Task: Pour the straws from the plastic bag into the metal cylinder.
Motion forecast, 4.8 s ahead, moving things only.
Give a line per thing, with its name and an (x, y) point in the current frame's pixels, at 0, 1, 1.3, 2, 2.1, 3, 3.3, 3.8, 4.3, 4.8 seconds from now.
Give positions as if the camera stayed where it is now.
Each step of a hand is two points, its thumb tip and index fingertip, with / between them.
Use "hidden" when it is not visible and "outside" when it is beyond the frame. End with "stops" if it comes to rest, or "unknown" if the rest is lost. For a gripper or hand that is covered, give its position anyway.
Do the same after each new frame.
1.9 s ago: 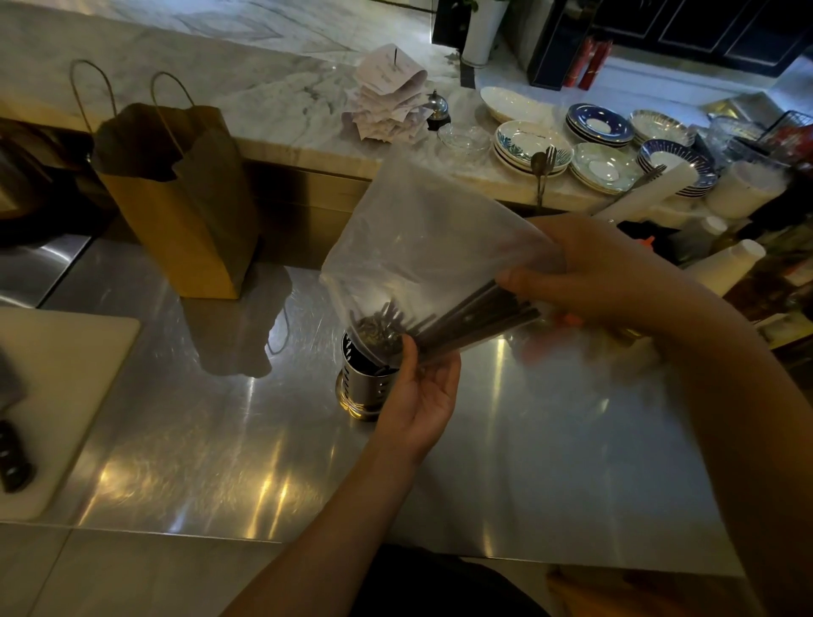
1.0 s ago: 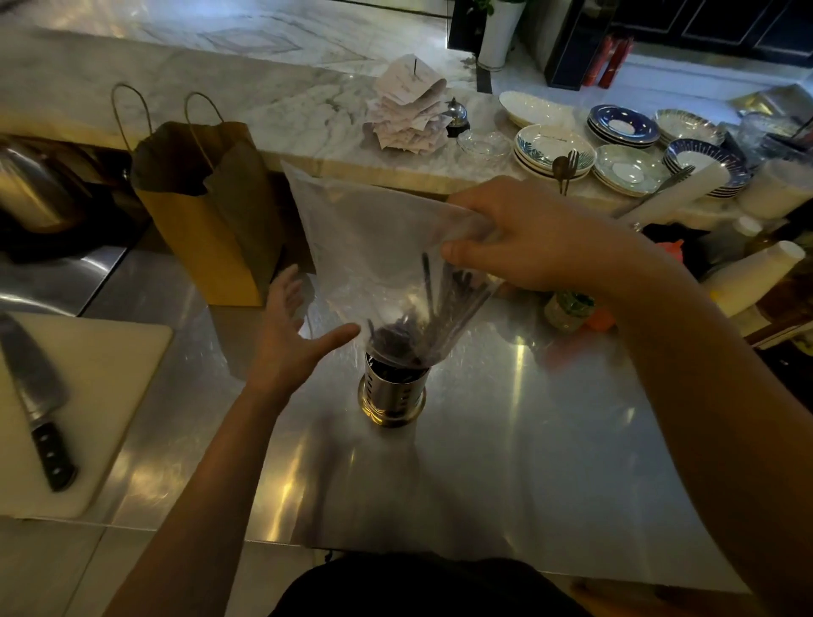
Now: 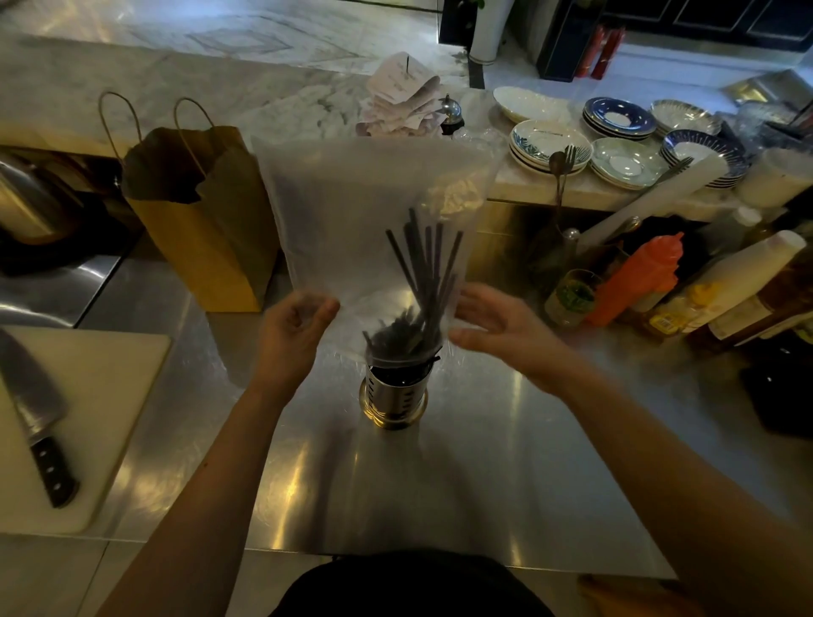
clear plastic bag: (375, 242) (352, 250) (348, 245) (367, 232) (364, 235) (380, 246) (387, 273) (391, 258) (470, 195) (495, 205)
bunch of black straws: (413, 312) (395, 339) (401, 347) stops
left hand: (335, 303)/(339, 305) (312, 314)/(318, 316) (313, 308)/(320, 310) (307, 293)/(310, 294) (303, 295)/(307, 295) (318, 309)/(324, 308) (325, 319)/(319, 305) (331, 320)/(334, 311) (331, 327)/(338, 308) (383, 342)/(372, 313)
right hand: (446, 338)/(439, 292) (422, 340)/(421, 318) (425, 336)/(424, 313) (422, 330)/(423, 308) (417, 332)/(417, 313) (432, 320)/(412, 324) (424, 325)/(422, 325) (415, 319)/(412, 308) (449, 307)/(442, 305) (474, 314)/(469, 313)

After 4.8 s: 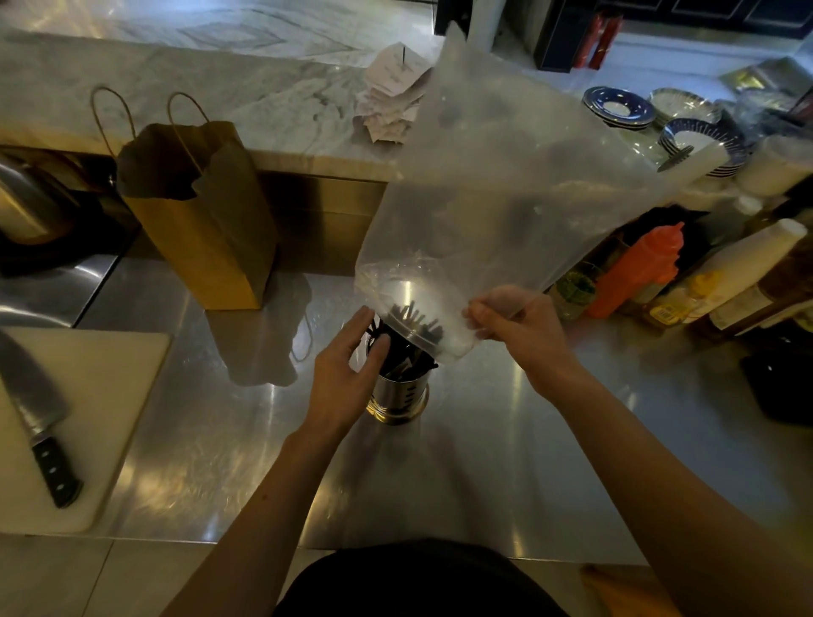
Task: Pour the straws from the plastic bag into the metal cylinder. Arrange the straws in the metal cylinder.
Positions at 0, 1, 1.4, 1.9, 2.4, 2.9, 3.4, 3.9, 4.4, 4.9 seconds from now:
clear plastic bag: (495, 197) (546, 319) (511, 356) (497, 349) (496, 342) stops
single black straw: hidden (378, 293) (378, 293) (378, 293) (377, 287) (387, 293) (330, 263) (365, 298) hidden hidden
left hand: (385, 337)/(373, 308) (444, 376)/(393, 293) (418, 341)/(379, 291) (370, 332)/(365, 325) (397, 319)/(395, 313) (380, 336)/(365, 316) (335, 290)/(330, 280) (375, 334)/(385, 326) (408, 374)/(369, 307) (417, 404)/(409, 335)
right hand: (476, 308)/(471, 306) (548, 366)/(542, 371) (517, 397)/(522, 403) (510, 399)/(545, 375) (487, 399)/(495, 369) (485, 400)/(496, 366) (485, 410)/(494, 373) (464, 392)/(483, 340) (397, 380)/(434, 322) (408, 372)/(412, 338)

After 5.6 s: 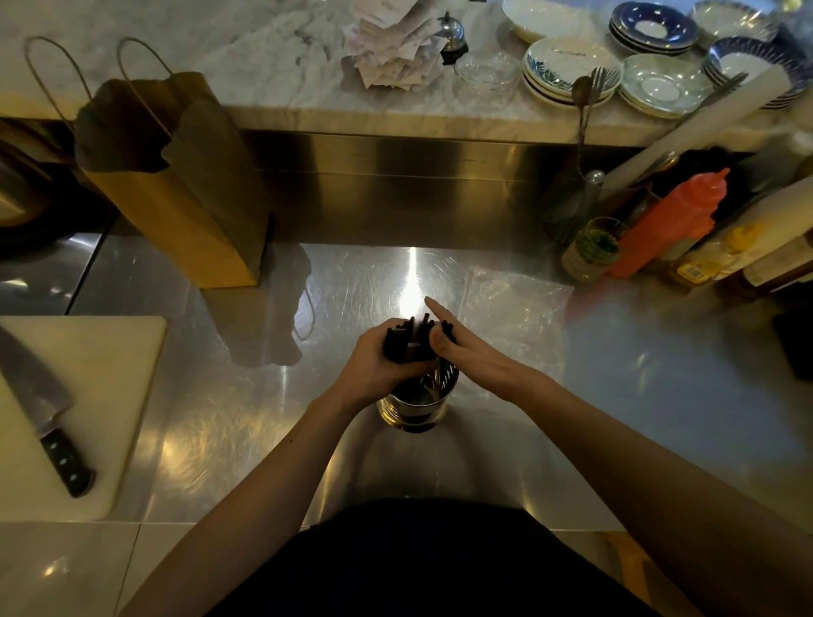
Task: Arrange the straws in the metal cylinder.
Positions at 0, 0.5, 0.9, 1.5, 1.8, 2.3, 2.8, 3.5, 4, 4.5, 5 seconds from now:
bunch of black straws: (414, 346) (413, 345) (414, 349) (423, 355) (423, 355) (423, 355) (423, 355) (423, 355) (431, 354) (437, 356) (437, 356)
left hand: (435, 361)/(427, 333) (419, 353)/(408, 309) (405, 348)/(392, 311) (402, 362)/(386, 334) (403, 368)/(387, 335) (401, 343)/(390, 319) (420, 347)/(395, 310) (364, 299)/(380, 297) (415, 367)/(418, 338) (395, 365)/(381, 337) (391, 362)/(391, 354)
right hand: (425, 331)/(424, 298) (431, 344)/(428, 315) (436, 346)/(437, 322) (459, 333)/(464, 320) (465, 334)/(466, 330) (535, 268)/(530, 263) (573, 285)/(565, 283) (490, 323)/(488, 313) (443, 341)/(454, 327) (454, 349)/(463, 338) (478, 333)/(475, 327)

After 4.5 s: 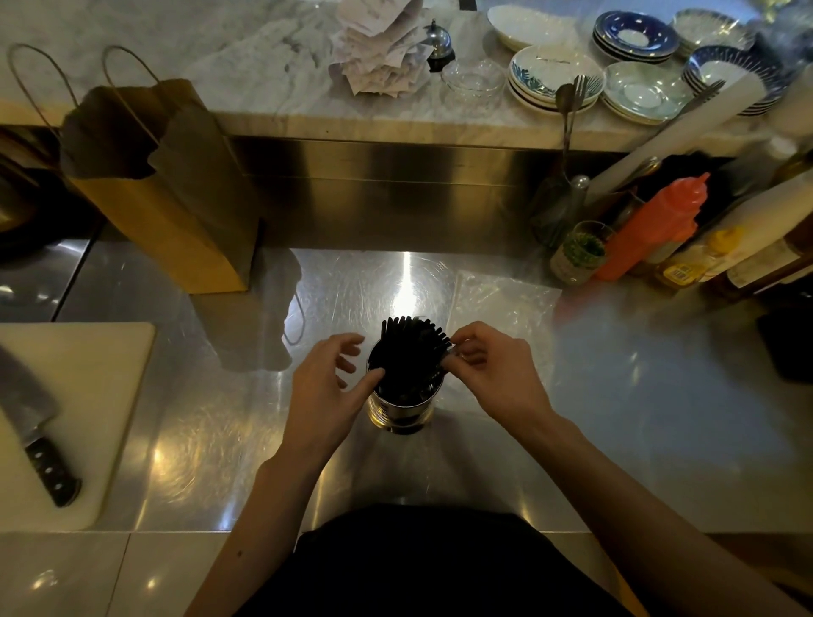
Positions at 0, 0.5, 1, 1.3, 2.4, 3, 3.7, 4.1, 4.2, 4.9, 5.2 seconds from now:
left hand: (382, 369)/(368, 341) (378, 366)/(378, 358) (431, 368)/(413, 327) (466, 368)/(454, 317) (420, 349)/(419, 305) (370, 300)/(398, 321) (414, 366)/(411, 349) (390, 347)/(389, 335) (390, 345)/(389, 331) (399, 322)/(366, 299) (401, 278)/(382, 267)
right hand: (441, 353)/(450, 341) (464, 336)/(460, 331) (526, 302)/(520, 288) (522, 293)/(516, 282) (489, 338)/(477, 332) (452, 338)/(443, 337) (405, 323)/(406, 320) (421, 301)/(415, 298) (425, 290)/(419, 287) (547, 269)/(540, 258) (481, 313)/(478, 302)

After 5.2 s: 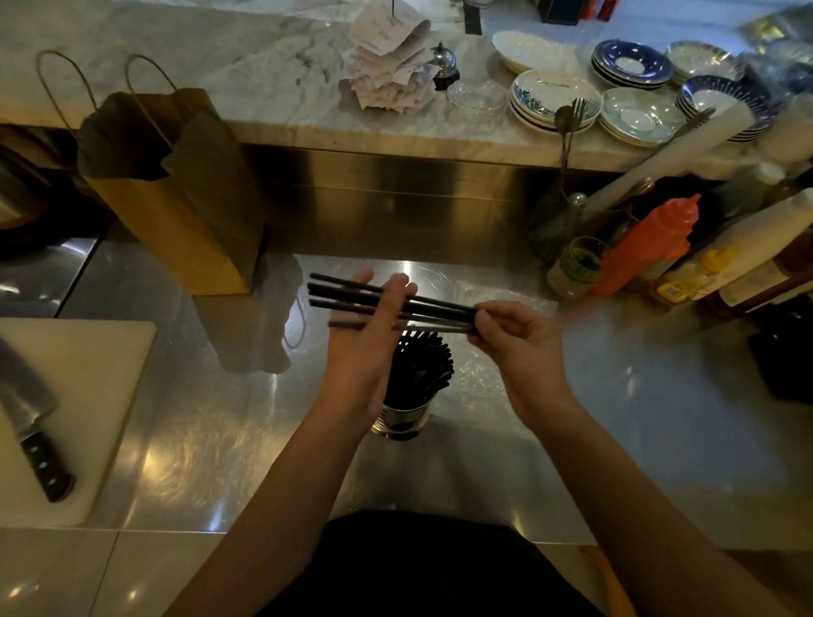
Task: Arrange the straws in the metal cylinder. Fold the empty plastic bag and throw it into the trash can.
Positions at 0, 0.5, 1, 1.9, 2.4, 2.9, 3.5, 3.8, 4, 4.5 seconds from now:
left hand: (402, 282)/(384, 272) (359, 283)/(385, 276) (413, 336)/(406, 322) (398, 345)/(375, 315) (408, 407)/(353, 332) (408, 382)/(388, 335) (411, 375)/(398, 336) (402, 382)/(372, 324) (398, 379)/(364, 322) (440, 374)/(412, 324)
right hand: (478, 320)/(476, 309) (469, 311)/(468, 304) (459, 323)/(454, 316) (418, 372)/(438, 323) (418, 412)/(447, 341) (425, 375)/(422, 342) (419, 374)/(421, 339) (426, 380)/(439, 339) (436, 383)/(455, 342) (498, 381)/(508, 347)

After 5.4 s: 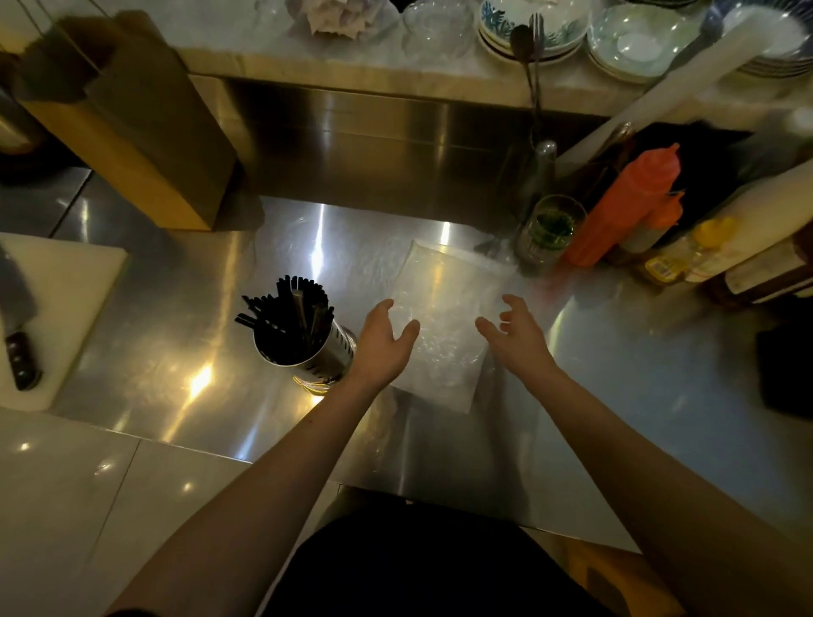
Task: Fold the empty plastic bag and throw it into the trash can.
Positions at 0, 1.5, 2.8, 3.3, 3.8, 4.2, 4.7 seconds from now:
clear plastic bag: (442, 324) (424, 308) (315, 278) (291, 296) (271, 273) (293, 288) (270, 256)
left hand: (417, 319)/(392, 296) (378, 298)/(380, 293) (226, 292)/(232, 269) (185, 270)/(214, 251) (212, 296)/(206, 252) (218, 295)/(185, 216) (243, 261)/(250, 241)
right hand: (478, 316)/(501, 297) (477, 282)/(477, 286) (392, 274)/(377, 250) (393, 241)/(361, 252) (322, 295)/(337, 232) (357, 280)/(341, 254) (303, 240)/(310, 213)

